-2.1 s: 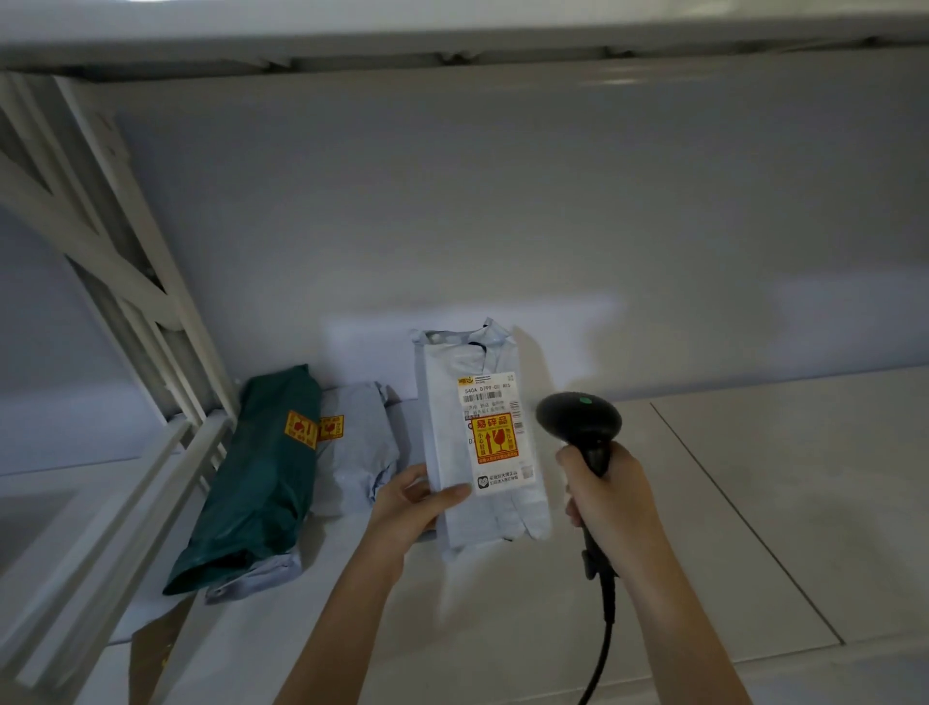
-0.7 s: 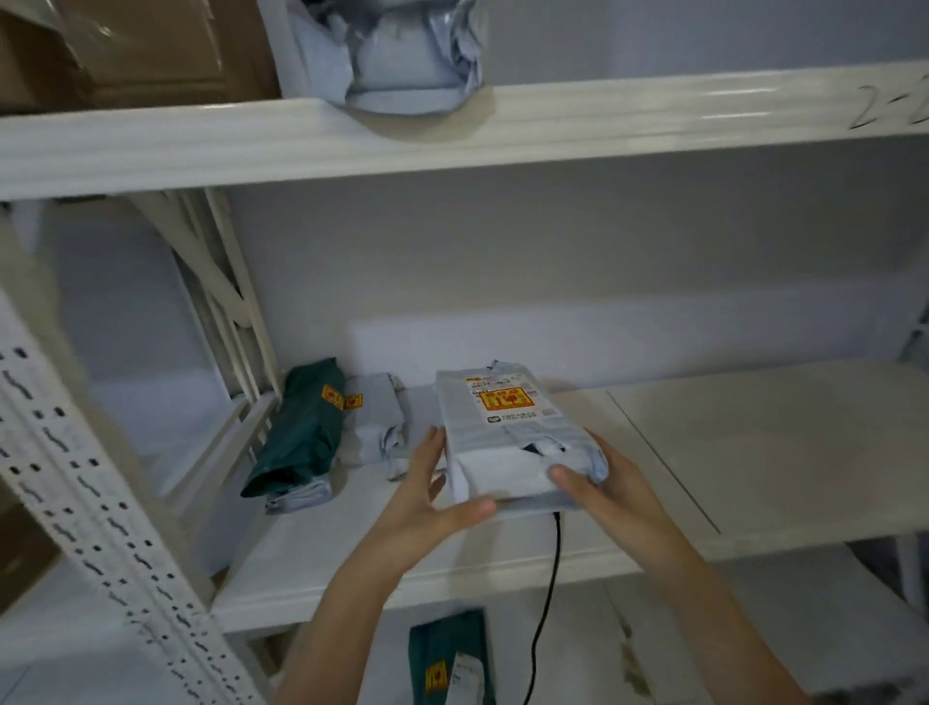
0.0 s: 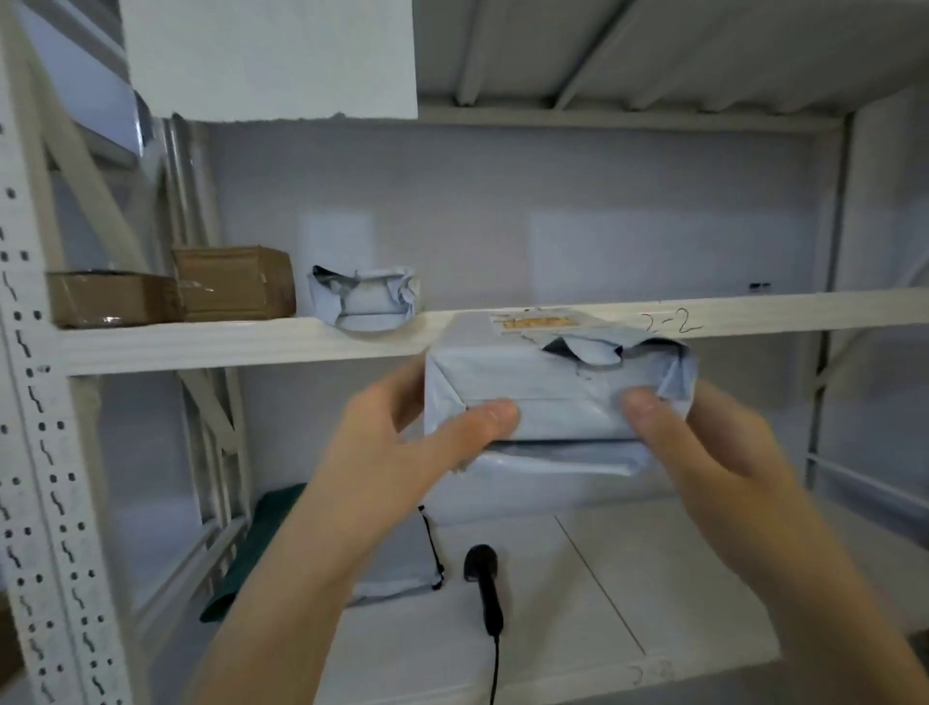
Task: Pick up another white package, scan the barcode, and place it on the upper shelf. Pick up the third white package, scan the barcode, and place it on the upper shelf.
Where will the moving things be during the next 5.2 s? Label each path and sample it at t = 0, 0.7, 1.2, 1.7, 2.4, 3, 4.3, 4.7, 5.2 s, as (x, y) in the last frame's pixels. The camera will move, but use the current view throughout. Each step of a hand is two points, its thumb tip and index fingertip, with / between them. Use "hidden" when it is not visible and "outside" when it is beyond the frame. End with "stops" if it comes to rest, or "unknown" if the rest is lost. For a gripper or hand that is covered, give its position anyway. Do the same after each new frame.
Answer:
white package with red-yellow sticker on its label: (559, 390) (530, 300) (517, 292) (506, 291) stops
large flat white package: (402, 555) (402, 555) (402, 555) (402, 555) (402, 555) (397, 556) (369, 557) (389, 561) (407, 538)
left hand: (507, 419)/(498, 364) (501, 299)/(464, 247) (508, 304)/(499, 276) (461, 379)/(474, 351) (375, 585)/(358, 561) (383, 596)/(364, 585) (347, 513)/(346, 520) (358, 541)/(355, 535) (382, 538)/(374, 522)
right hand: (623, 407)/(599, 406) (548, 298)/(585, 241) (522, 308)/(528, 274) (546, 383)/(532, 371) (416, 563)/(433, 558) (410, 555)/(420, 565) (410, 530)/(423, 544) (411, 541)/(413, 543) (482, 535)/(490, 534)

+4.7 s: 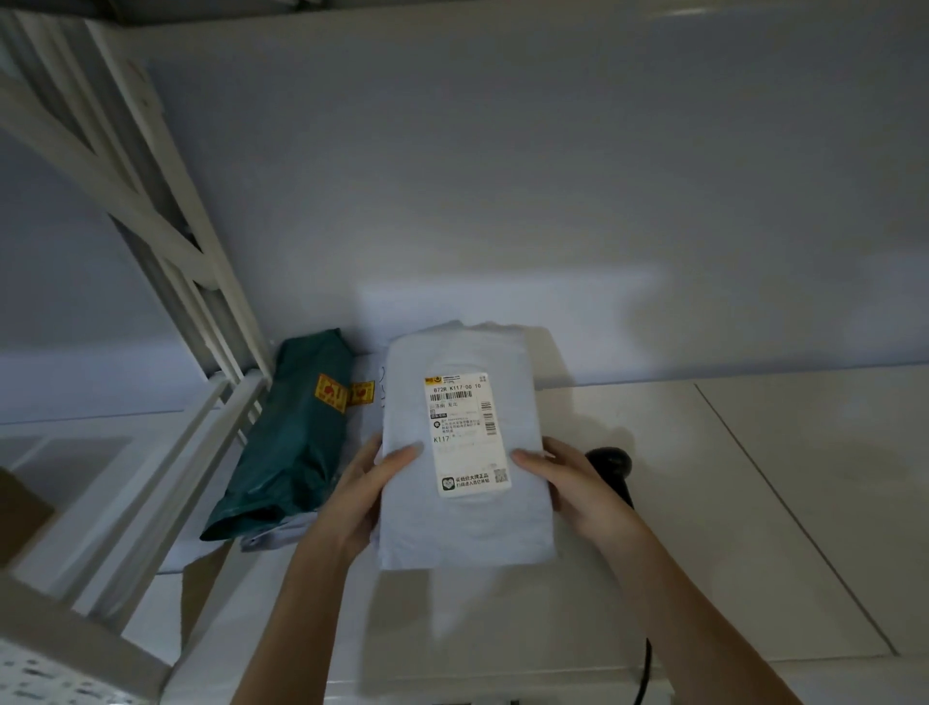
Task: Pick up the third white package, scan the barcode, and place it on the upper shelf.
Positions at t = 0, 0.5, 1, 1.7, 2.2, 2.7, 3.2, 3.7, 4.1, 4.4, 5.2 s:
black corded barcode scanner: (613, 472) (618, 509) (640, 473) (557, 450) (607, 463) (584, 463) (581, 465) stops
large flat white package: (463, 448) (493, 428) (490, 420) (486, 426) (468, 425) (488, 437) (547, 496) hidden hidden hidden hidden
left hand: (421, 454)/(415, 431) (462, 458)/(444, 416) (461, 453)/(441, 411) (485, 457)/(456, 417) (444, 454)/(420, 415) (455, 455)/(441, 426) (476, 501)/(474, 467) unknown
right hand: (508, 456)/(505, 444) (622, 444)/(629, 437) (619, 467)/(623, 471) (533, 468)/(554, 483) (589, 456)/(594, 459) (563, 484)/(569, 498) (698, 603)/(668, 459) unknown

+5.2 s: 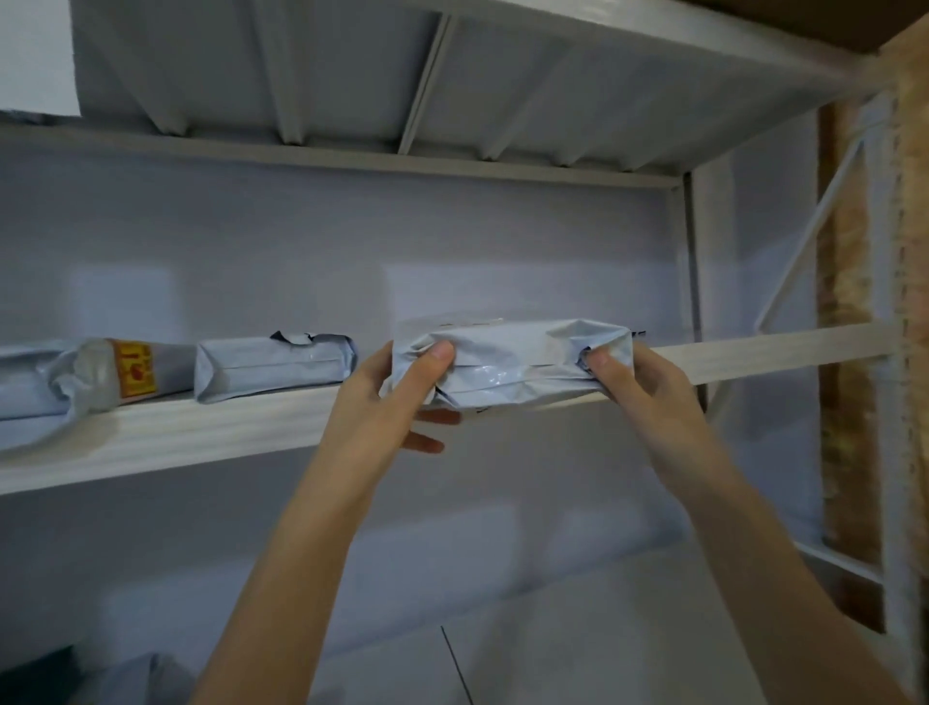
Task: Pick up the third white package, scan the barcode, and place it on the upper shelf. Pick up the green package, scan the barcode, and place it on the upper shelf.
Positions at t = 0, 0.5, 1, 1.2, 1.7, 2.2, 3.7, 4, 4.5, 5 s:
black corded barcode scanner: outside outside outside outside outside outside outside outside outside (249, 697)
large flat white package: (511, 363) (479, 347) stops
green package: (39, 680) (39, 680) (39, 680) (39, 680) (39, 680) outside outside outside outside outside
left hand: (452, 344)/(453, 352) (431, 327)/(417, 355) (435, 327)/(405, 352) (361, 412)/(352, 442) outside outside outside outside outside outside
right hand: (583, 352)/(569, 359) (524, 336)/(524, 349) (538, 338)/(549, 328) (563, 417)/(556, 419) outside outside outside outside outside outside

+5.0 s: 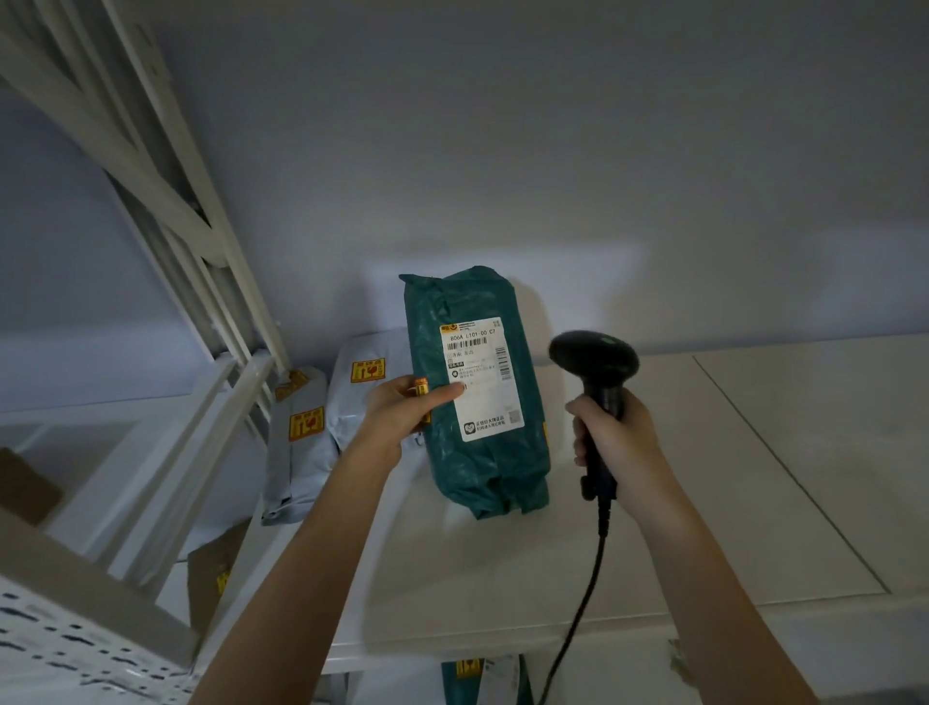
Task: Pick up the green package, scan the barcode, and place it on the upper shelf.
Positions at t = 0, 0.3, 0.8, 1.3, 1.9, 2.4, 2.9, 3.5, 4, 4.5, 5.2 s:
black corded barcode scanner: (599, 395) (549, 392) (551, 396) (595, 394) (578, 434) (579, 443) (581, 453) stops
green package: (476, 392) (485, 384) (485, 386) (489, 393) (489, 419) (542, 456) outside hidden hidden outside outside
left hand: (463, 387)/(448, 380) (481, 383)/(465, 376) (481, 382)/(463, 376) (477, 384)/(459, 380) (444, 380)/(419, 396) (489, 383)/(494, 396) outside unknown
right hand: (569, 407)/(573, 409) (524, 409)/(536, 417) (529, 417)/(541, 424) (566, 406)/(576, 410) (566, 447)/(575, 458) (636, 512)/(619, 408) outside unknown

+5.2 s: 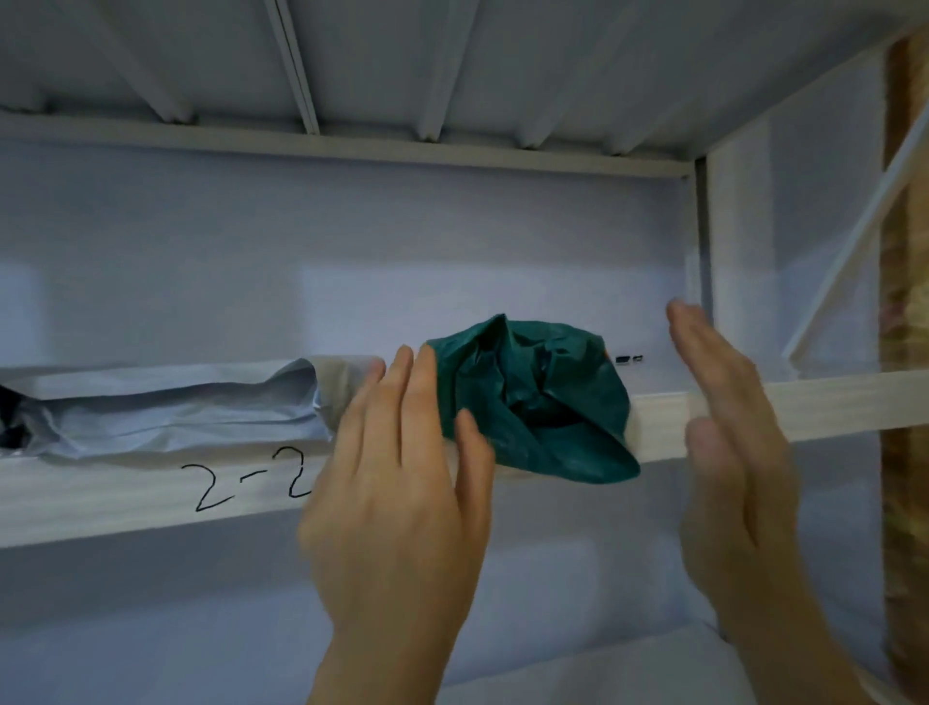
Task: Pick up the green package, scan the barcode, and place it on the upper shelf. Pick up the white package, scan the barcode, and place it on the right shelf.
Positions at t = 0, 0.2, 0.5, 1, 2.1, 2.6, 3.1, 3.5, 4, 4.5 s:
green package: (530, 398) (532, 391) (537, 401) (264, 505) stops
left hand: (457, 402)/(419, 348) (509, 428)/(462, 350) (494, 467)/(464, 382) outside outside outside outside outside outside outside
right hand: (686, 389)/(656, 308) (568, 433)/(569, 351) (583, 492)/(571, 407) outside outside outside outside outside outside outside

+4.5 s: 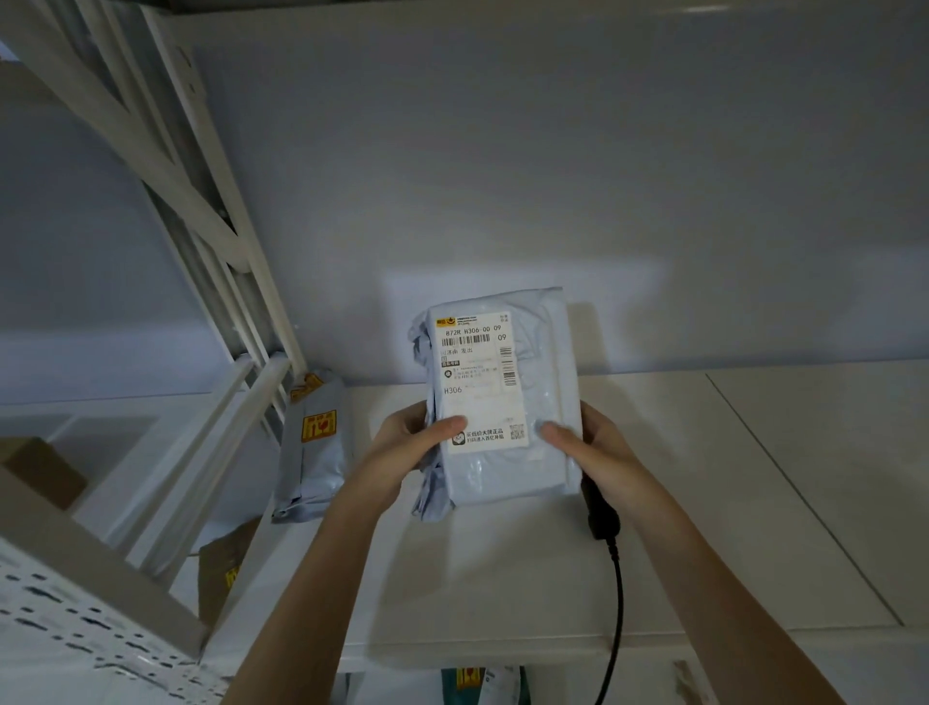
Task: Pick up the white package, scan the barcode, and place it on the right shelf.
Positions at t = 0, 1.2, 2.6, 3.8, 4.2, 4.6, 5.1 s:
black corded barcode scanner: (599, 506) (567, 405) (595, 453) (601, 478) (601, 478) hidden hidden
thick white package with yellow sticker on its back: (496, 400) (505, 383) (480, 409) outside hidden hidden hidden
left hand: (461, 422)/(461, 405) (503, 404)/(485, 391) (452, 413)/(439, 431) outside unknown
right hand: (542, 420)/(533, 397) (541, 419)/(549, 427) (573, 440)/(584, 452) outside unknown

